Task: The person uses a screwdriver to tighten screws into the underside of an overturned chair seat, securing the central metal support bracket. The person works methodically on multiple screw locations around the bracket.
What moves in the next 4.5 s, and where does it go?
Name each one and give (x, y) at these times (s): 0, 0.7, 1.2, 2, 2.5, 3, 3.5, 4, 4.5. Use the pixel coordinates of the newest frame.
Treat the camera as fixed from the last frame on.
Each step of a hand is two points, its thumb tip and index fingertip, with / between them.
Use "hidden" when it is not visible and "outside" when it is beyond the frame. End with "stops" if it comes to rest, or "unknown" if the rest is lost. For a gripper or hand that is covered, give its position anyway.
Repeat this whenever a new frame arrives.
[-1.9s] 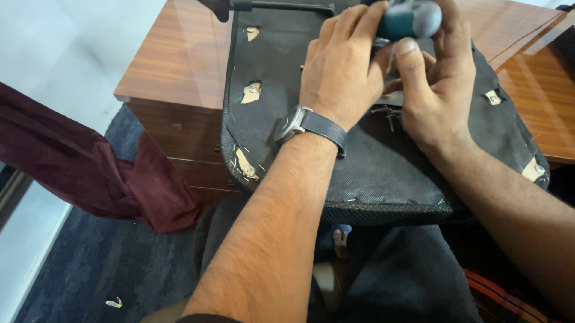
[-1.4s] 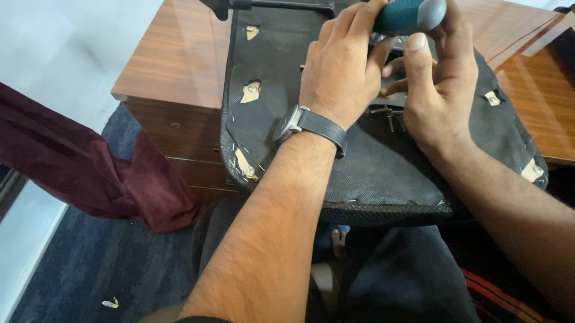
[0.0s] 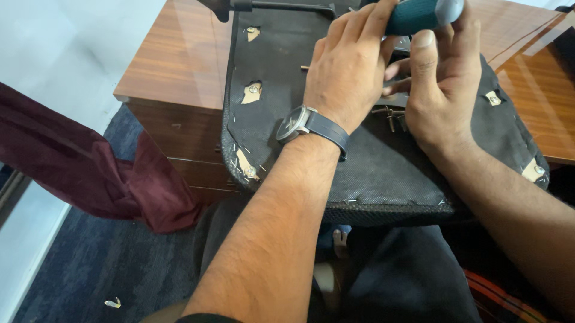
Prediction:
teal and grey screwdriver: (416, 15) (409, 31) (406, 33) (398, 37) (394, 44) (392, 44) (391, 44) (390, 44) (391, 39)
left hand: (396, 41)/outside (399, 65)/(384, 12) (395, 58)/(382, 16) (390, 60)/(381, 9) (378, 61)/(379, 16) (376, 71)/(375, 13) (378, 62)/(374, 19) (376, 64)/(373, 18) (387, 62)/(379, 14)
right hand: (422, 44)/(444, 5) (410, 49)/(435, 19) (406, 51)/(429, 15) (392, 59)/(418, 28) (395, 63)/(411, 35) (386, 62)/(412, 30) (384, 57)/(412, 32) (385, 62)/(410, 35) (392, 59)/(415, 37)

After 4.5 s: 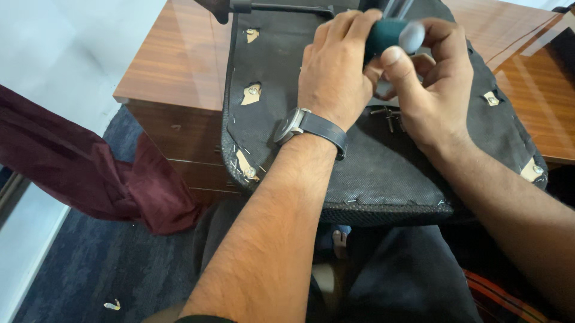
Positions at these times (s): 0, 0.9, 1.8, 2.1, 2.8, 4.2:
teal and grey screwdriver: (389, 37) (400, 33) (431, 32) (423, 34) (438, 62) (403, 74)
left hand: (386, 60)/(377, 12) (391, 56)/(374, 16) (412, 57)/(400, 12) (404, 59)/(392, 12) (420, 92)/(380, 63) (375, 74)/(383, 43)
right hand: (390, 57)/(413, 35) (400, 56)/(414, 28) (425, 53)/(467, 19) (416, 51)/(439, 16) (436, 73)/(447, 49) (372, 92)/(393, 47)

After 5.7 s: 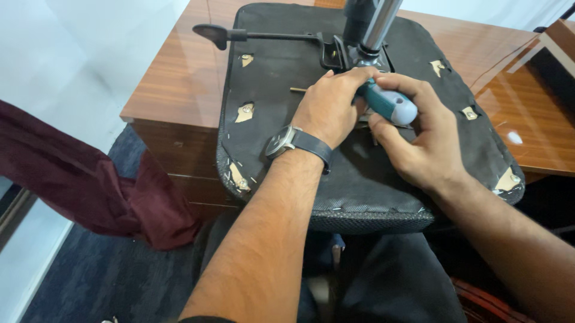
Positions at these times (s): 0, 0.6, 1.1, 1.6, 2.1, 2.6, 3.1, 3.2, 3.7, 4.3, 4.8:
left hand: (361, 101)/(377, 71) (369, 105)/(382, 69) (371, 103)/(382, 74) (366, 105)/(382, 76) (359, 110)/(369, 72) (360, 107)/(378, 64) (367, 100)/(380, 67) (366, 99)/(382, 62) (374, 98)/(378, 66) (358, 109)/(371, 68) (366, 107)/(369, 70)
right hand: (374, 119)/(383, 83) (374, 119)/(385, 82) (376, 123)/(387, 86) (370, 124)/(381, 88) (366, 124)/(393, 88) (368, 122)/(394, 85) (385, 100)/(409, 82) (379, 115)/(402, 84) (380, 105)/(407, 84) (380, 112)/(399, 83) (384, 106)/(403, 92)

